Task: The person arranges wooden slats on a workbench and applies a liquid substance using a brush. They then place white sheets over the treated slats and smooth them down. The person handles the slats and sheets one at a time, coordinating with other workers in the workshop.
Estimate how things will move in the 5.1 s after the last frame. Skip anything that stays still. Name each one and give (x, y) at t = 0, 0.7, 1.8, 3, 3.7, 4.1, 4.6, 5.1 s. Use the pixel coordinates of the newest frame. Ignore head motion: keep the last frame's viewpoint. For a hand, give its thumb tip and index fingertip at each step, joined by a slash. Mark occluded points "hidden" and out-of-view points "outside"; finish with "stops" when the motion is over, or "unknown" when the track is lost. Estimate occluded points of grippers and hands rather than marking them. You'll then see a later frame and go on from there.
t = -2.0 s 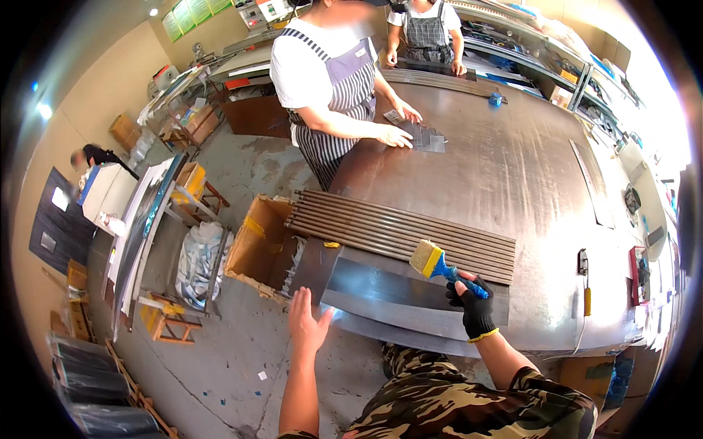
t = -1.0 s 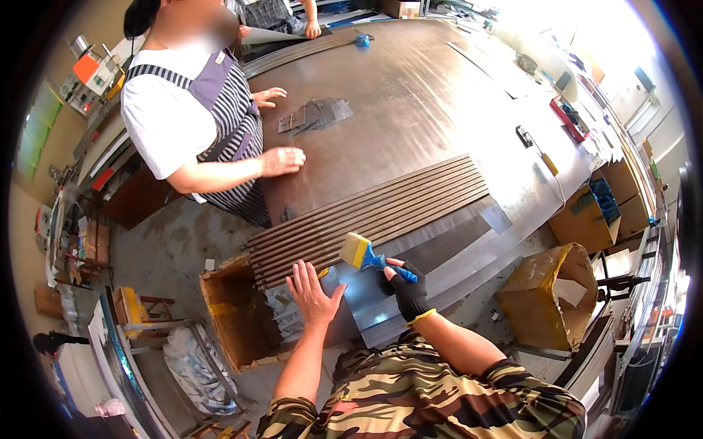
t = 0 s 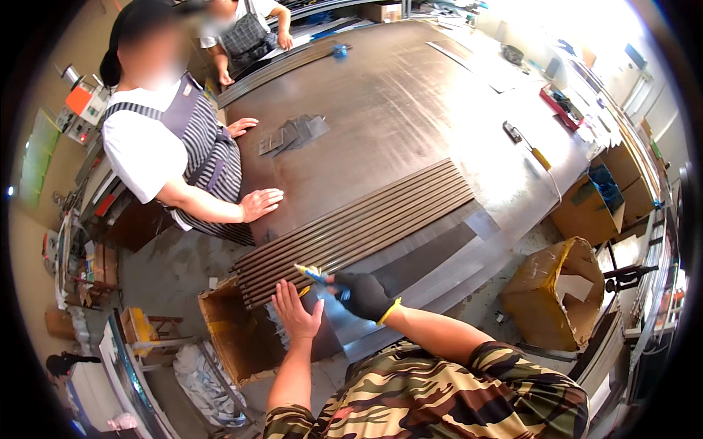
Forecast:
blue-handled brush with yellow ferrule: (321, 279) (330, 257) (449, 177) (362, 224) (389, 214) (447, 200) (321, 289) (481, 203)
right hand: (340, 287)/(338, 278) (346, 264)/(346, 261) (456, 176)/(455, 181) (372, 238)/(367, 235) (400, 232)/(394, 228) (456, 207)/(458, 209) (336, 302)/(334, 290) (494, 204)/(493, 202)

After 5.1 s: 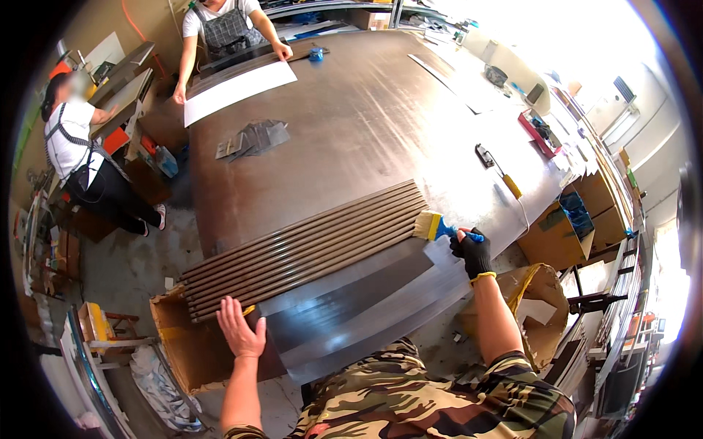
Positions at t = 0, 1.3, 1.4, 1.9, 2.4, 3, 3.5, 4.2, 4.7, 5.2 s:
blue-handled brush with yellow ferrule: (444, 229) (424, 170) (425, 164) (427, 177) (416, 193) (362, 265) (317, 297) (300, 202) (272, 261) (287, 272)
left hand: (262, 319)/(235, 300) (261, 327)/(227, 304) (261, 327)/(227, 305) (261, 329)/(227, 307) (236, 302)/(224, 294) (230, 279)/(209, 262) (230, 277)/(209, 262) (235, 271)/(214, 258) stops
right hand: (458, 232)/(456, 230) (439, 172)/(436, 170) (436, 173)/(437, 174) (438, 186)/(434, 186) (427, 204)/(423, 203) (383, 257)/(379, 255) (341, 279)/(339, 274) (308, 224)/(310, 222) (286, 275)/(286, 272) (297, 246)/(303, 250)

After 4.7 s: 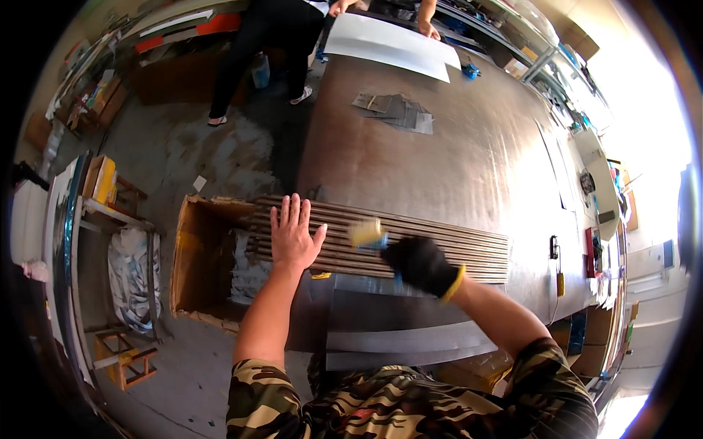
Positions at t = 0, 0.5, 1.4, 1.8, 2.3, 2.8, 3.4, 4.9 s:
blue-handled brush with yellow ferrule: (380, 243) (380, 258) (386, 243) (371, 276) (379, 272) (384, 255) (378, 184) (379, 202)
right hand: (388, 263)/(388, 260) (406, 240)/(406, 245) (400, 246)/(401, 252) (403, 266)/(401, 271) (400, 283)/(398, 279) (397, 286)/(396, 278) (385, 205)/(386, 199) (396, 205)/(397, 211)

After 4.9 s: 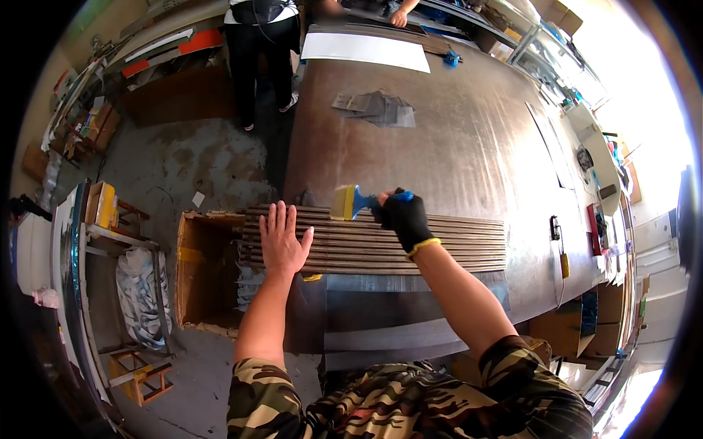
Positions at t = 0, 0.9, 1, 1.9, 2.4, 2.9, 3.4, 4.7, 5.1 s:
blue-handled brush with yellow ferrule: (364, 201) (419, 273) (442, 275) (382, 306) (430, 269) (371, 218) (552, 274) (608, 259) (601, 182)
right hand: (381, 202)/(383, 207) (443, 277)/(441, 279) (463, 278)/(460, 280) (378, 327)/(379, 320) (455, 278)/(449, 277) (396, 218)/(394, 224) (558, 279)/(555, 282) (609, 279)/(604, 274) (595, 185)/(592, 182)

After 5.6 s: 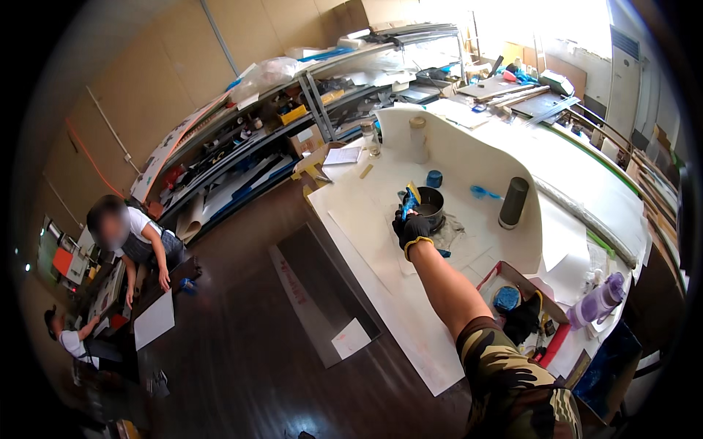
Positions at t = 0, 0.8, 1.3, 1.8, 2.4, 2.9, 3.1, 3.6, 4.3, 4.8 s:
blue-handled brush with yellow ferrule: (410, 202) (395, 223) stops
dark glossy sheet with white back: outside outside outside outside outside hidden hidden outside outside (173, 435)
left hand: outside outside/(407, 438) outside unknown
right hand: (399, 210)/(398, 212) (315, 377)/(313, 377) outside outside outside unknown

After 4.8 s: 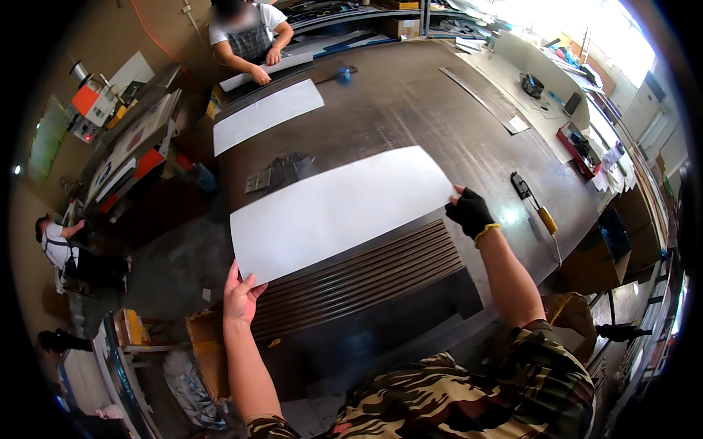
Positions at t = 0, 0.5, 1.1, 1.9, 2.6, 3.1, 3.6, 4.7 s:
dark glossy sheet with white back: (341, 211) (357, 225) (351, 227) (350, 230) (348, 230) stops
left hand: (253, 275)/(244, 254) (263, 271)/(259, 268) (263, 280)/(258, 273) (271, 286)/(265, 279) (262, 293)/(246, 287) (323, 397)/(317, 383) (319, 393)/(314, 392) (353, 385)/(349, 374)
right hand: (452, 197)/(453, 187) (449, 219)/(448, 218) (448, 228)/(447, 227) (444, 222)/(450, 226) (445, 222)/(452, 224) (439, 334)/(440, 310) (417, 377)/(409, 353) (372, 364)/(376, 354)

